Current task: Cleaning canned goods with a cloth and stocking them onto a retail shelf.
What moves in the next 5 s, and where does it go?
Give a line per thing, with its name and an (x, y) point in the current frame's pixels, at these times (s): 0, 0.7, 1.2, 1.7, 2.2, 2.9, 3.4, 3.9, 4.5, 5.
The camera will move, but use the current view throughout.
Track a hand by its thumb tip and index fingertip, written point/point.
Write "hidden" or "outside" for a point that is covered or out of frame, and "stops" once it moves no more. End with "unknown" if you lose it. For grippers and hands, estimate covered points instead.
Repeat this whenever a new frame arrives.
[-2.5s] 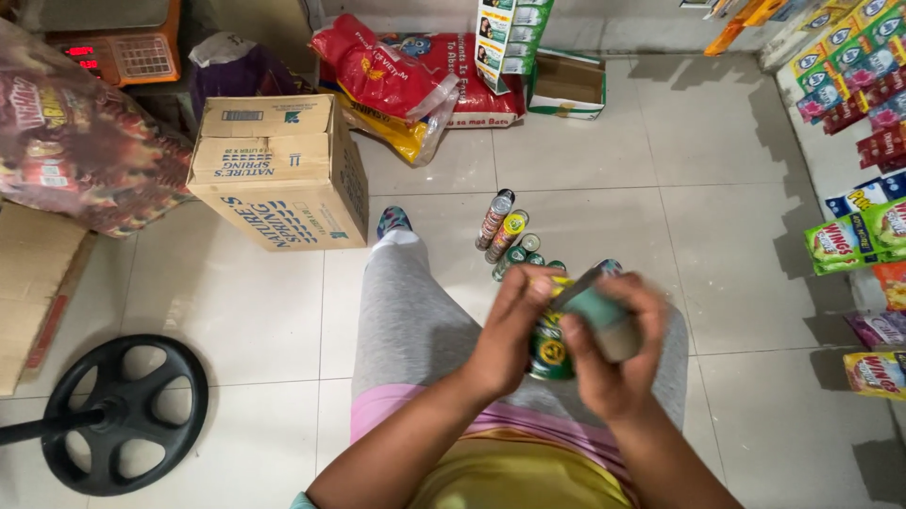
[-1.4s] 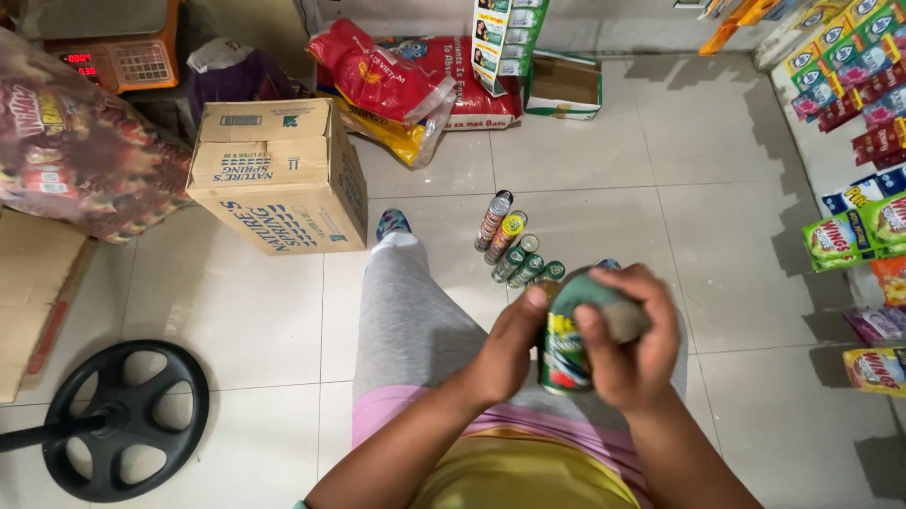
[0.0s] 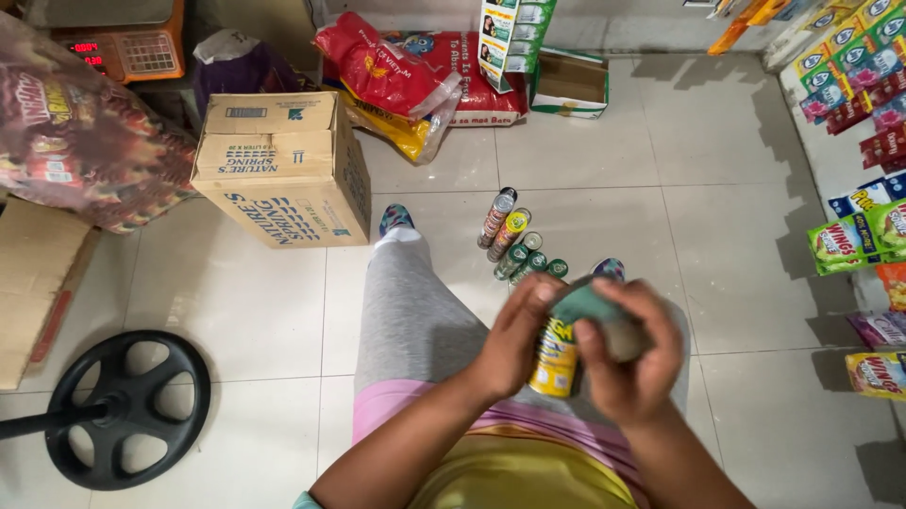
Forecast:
green Mega sardine can with yellow lid: (555, 353) (550, 322) (565, 349) (563, 307) (540, 293) (539, 283) (543, 294) (564, 325) (565, 325) (570, 329)
green and grey cloth: (600, 314) (569, 337) (602, 314) (583, 332) (553, 349) (552, 331) (549, 365) (651, 303) (683, 338) (617, 343)
left hand: (540, 289)/(561, 305) (519, 272)/(554, 289) (539, 284)/(573, 302) (525, 273)/(583, 288) (505, 256)/(566, 263) (496, 256)/(554, 253) (494, 256)/(549, 252) (593, 381)/(576, 273) (595, 365)/(592, 288) (586, 348)/(585, 292)
right hand: (588, 324)/(613, 290) (558, 343)/(578, 307) (574, 326)/(588, 292) (561, 347)/(572, 314) (530, 363)/(540, 331) (527, 347)/(538, 311) (521, 370)/(537, 343) (657, 305)/(661, 261) (676, 334)/(687, 312) (606, 331)/(605, 301)

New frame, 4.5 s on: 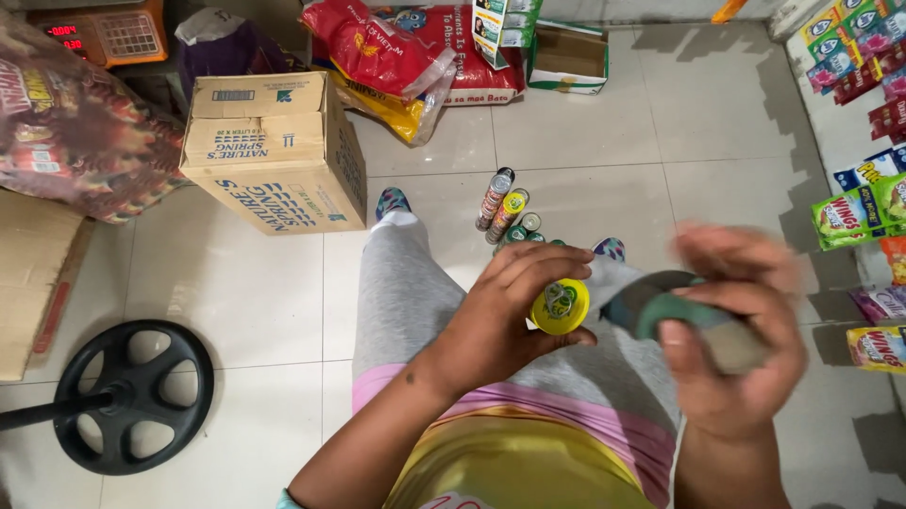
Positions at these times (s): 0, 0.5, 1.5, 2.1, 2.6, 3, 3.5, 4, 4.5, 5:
green Mega sardine can with yellow lid: (559, 307) (565, 310) (559, 305) (548, 299) (556, 321) (561, 327) (561, 310) (555, 320) (542, 305) (559, 211)
green and grey cloth: (679, 318) (613, 324) (583, 350) (573, 343) (589, 323) (596, 314) (565, 376) (596, 366) (680, 298) (648, 239)
left hand: (590, 347)/(586, 268) (582, 329)/(580, 272) (569, 313)/(568, 273) (560, 313)/(559, 268) (583, 340)/(583, 275) (578, 345)/(581, 284) (567, 326)/(571, 284) (574, 342)/(567, 288) (564, 337)/(566, 287) (576, 193)/(574, 186)
right hand: (672, 314)/(684, 290) (602, 311)/(600, 281) (584, 348)/(574, 311) (563, 329)/(560, 307) (579, 300)/(581, 283) (572, 314)/(575, 294) (560, 374)/(558, 342) (568, 347)/(592, 338) (655, 295)/(674, 278) (659, 235)/(665, 219)

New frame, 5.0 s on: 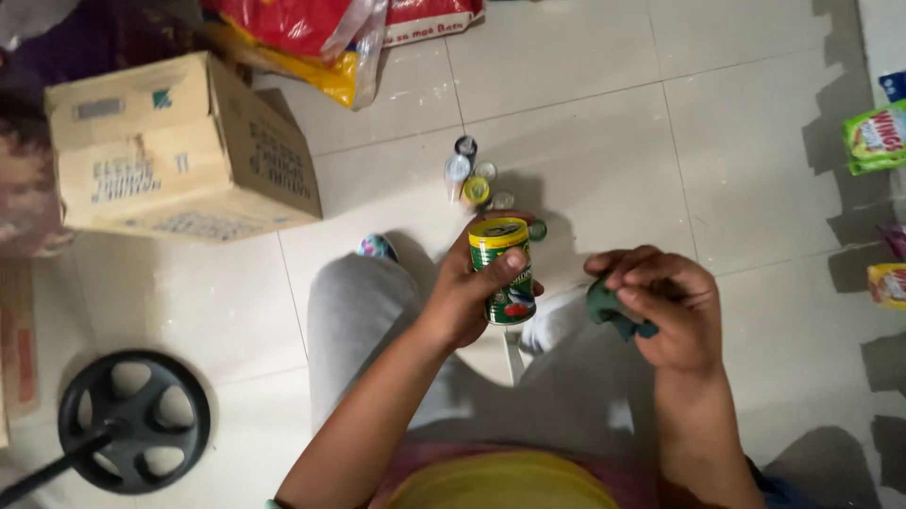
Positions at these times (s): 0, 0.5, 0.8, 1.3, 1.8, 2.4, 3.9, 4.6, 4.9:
green Mega sardine can with yellow lid: (503, 270) (847, 2) outside hidden hidden hidden hidden hidden hidden
green and grey cloth: (617, 305) (878, 104) outside hidden hidden hidden hidden hidden hidden
left hand: (519, 254)/(523, 223) outside outside unknown
right hand: (631, 297)/(638, 280) (827, 102)/(860, 40) outside outside unknown

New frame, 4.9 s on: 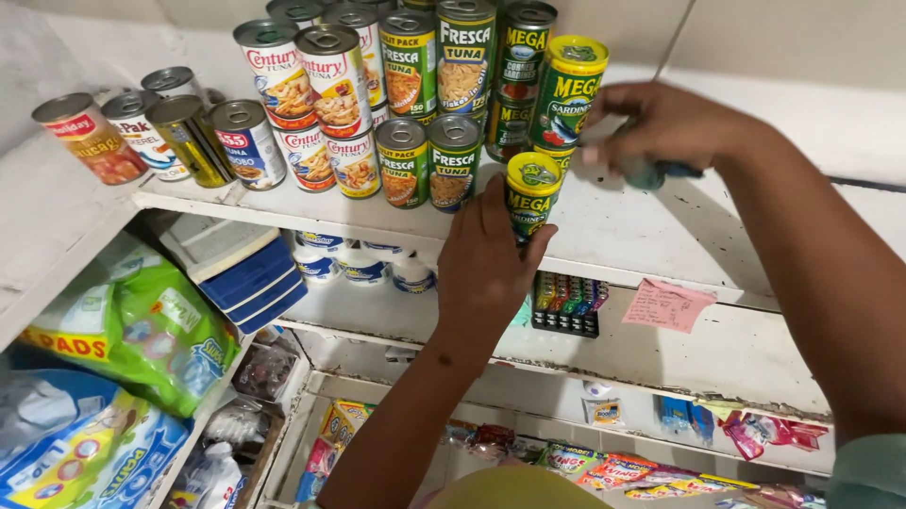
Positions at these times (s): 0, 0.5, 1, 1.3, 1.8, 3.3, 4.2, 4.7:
green Mega sardine can with yellow lid: (531, 195) (526, 194) (525, 198) (525, 199) (526, 197) (524, 197) (510, 195) (516, 196)
green and grey cloth: (648, 171) (636, 165) (604, 198) (638, 141) (588, 144) (651, 158) (605, 189) (589, 195)
stack of yellow-lidded Mega sardine cans: (565, 110) (562, 101) (551, 110) (554, 106) (554, 106) (554, 106) (551, 103) (543, 101)
stack of dark green Mega corned sardine cans: (518, 82) (518, 82) (518, 82) (518, 82) (520, 74) (612, 91) (614, 75) (614, 75)
left hand: (555, 231)/(494, 177) (549, 232)/(494, 185) (549, 229)/(492, 183) (544, 232)/(492, 181) (543, 232)/(493, 180) (544, 232)/(494, 185) (531, 233)/(481, 183) (532, 235)/(489, 183)
right hand: (588, 170)/(575, 128) (589, 152)/(561, 115) (553, 168)/(552, 132) (605, 124)/(587, 106) (553, 118)/(547, 81) (597, 132)/(612, 109) (556, 165)/(551, 132) (545, 162)/(554, 140)

